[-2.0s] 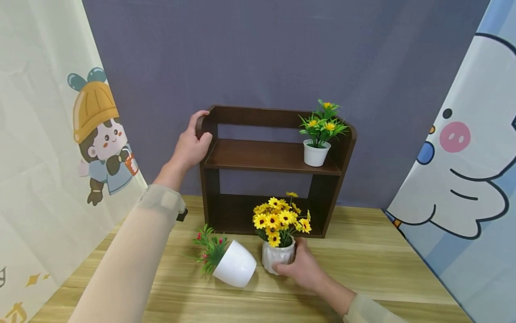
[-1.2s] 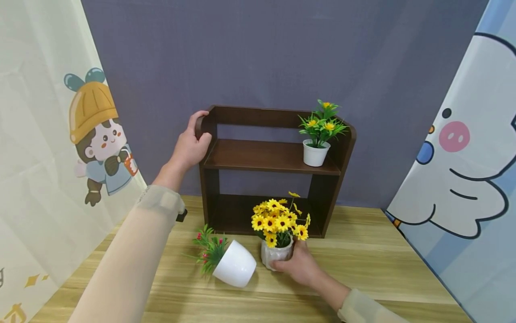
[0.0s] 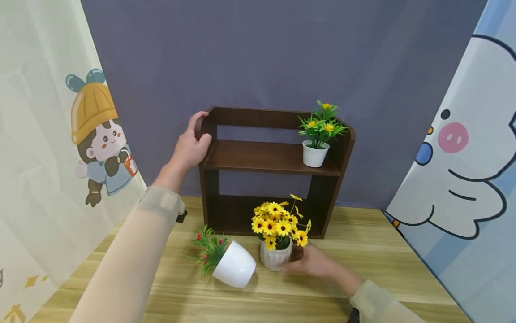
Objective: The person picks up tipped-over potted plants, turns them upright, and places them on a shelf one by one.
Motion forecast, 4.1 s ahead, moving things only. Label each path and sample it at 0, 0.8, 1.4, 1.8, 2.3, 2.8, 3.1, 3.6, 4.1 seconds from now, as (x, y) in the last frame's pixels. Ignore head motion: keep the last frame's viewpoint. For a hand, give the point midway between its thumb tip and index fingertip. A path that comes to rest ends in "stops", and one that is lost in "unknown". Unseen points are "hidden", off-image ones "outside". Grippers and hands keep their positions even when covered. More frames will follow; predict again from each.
yellow daisies in ribbed white pot: (277, 240) (277, 240) (277, 240) (277, 239) (278, 237) (278, 231) (280, 228) (281, 220) (280, 203)
right hand: (286, 267) (283, 251) (279, 252) (279, 255) (283, 254) (283, 245) (284, 241) (283, 236) (283, 221)

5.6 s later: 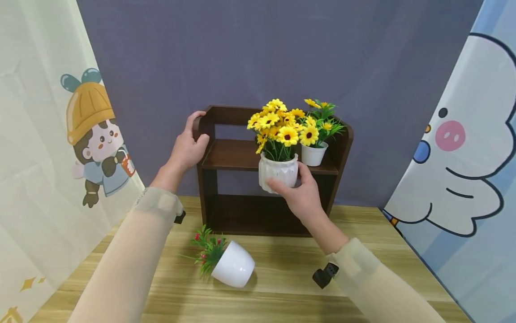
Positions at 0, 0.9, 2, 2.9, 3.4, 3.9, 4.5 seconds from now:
yellow daisies in ribbed white pot: (278, 151) (280, 140) (277, 136) (276, 135) stops
right hand: (280, 172) (282, 159) (278, 154) stops

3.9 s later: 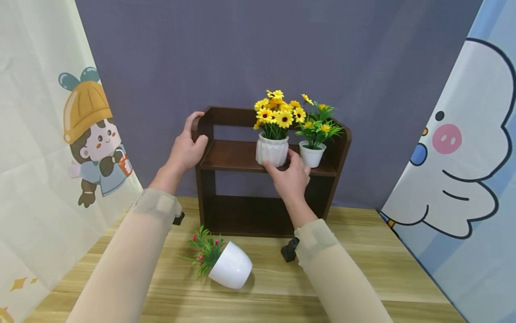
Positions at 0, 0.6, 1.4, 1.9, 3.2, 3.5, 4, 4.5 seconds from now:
right hand: (279, 155) (279, 156) (279, 156) (279, 156) (286, 235) (281, 260) (269, 266) (251, 266)

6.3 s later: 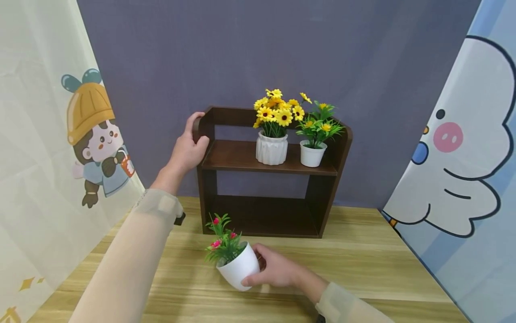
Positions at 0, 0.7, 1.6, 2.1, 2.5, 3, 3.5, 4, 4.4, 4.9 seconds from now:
right hand: (247, 271) (248, 270) (244, 263) (242, 262) stops

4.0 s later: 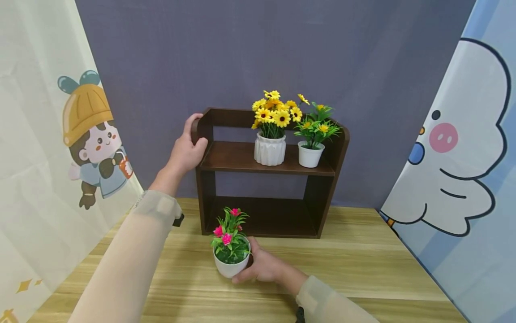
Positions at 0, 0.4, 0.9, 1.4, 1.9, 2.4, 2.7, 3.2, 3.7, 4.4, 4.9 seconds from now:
pink-flowered plant in smooth white pot: (231, 249) (231, 249) (231, 249) (232, 249) (232, 249) (234, 245) (237, 237) (240, 218) (236, 194) (228, 172) (227, 158)
right hand: (238, 260) (244, 260) (240, 260) (236, 261) (236, 260) (239, 257) (242, 250) (244, 230) (239, 207) (232, 187) (231, 173)

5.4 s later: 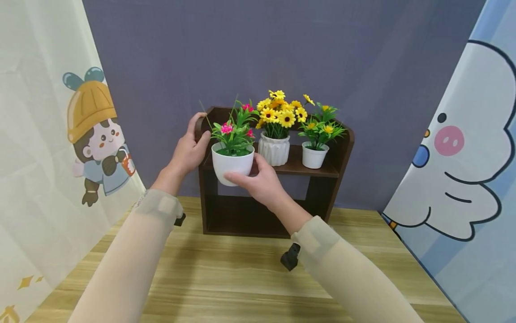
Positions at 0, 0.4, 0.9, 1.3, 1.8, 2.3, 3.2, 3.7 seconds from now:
pink-flowered plant in smooth white pot: (233, 148) (234, 145) (231, 143) (233, 141) (231, 139) (232, 137) (231, 134) (232, 132)
right hand: (236, 163) (237, 161) (235, 158) (235, 157) (234, 153) (237, 153) (238, 151) (239, 149)

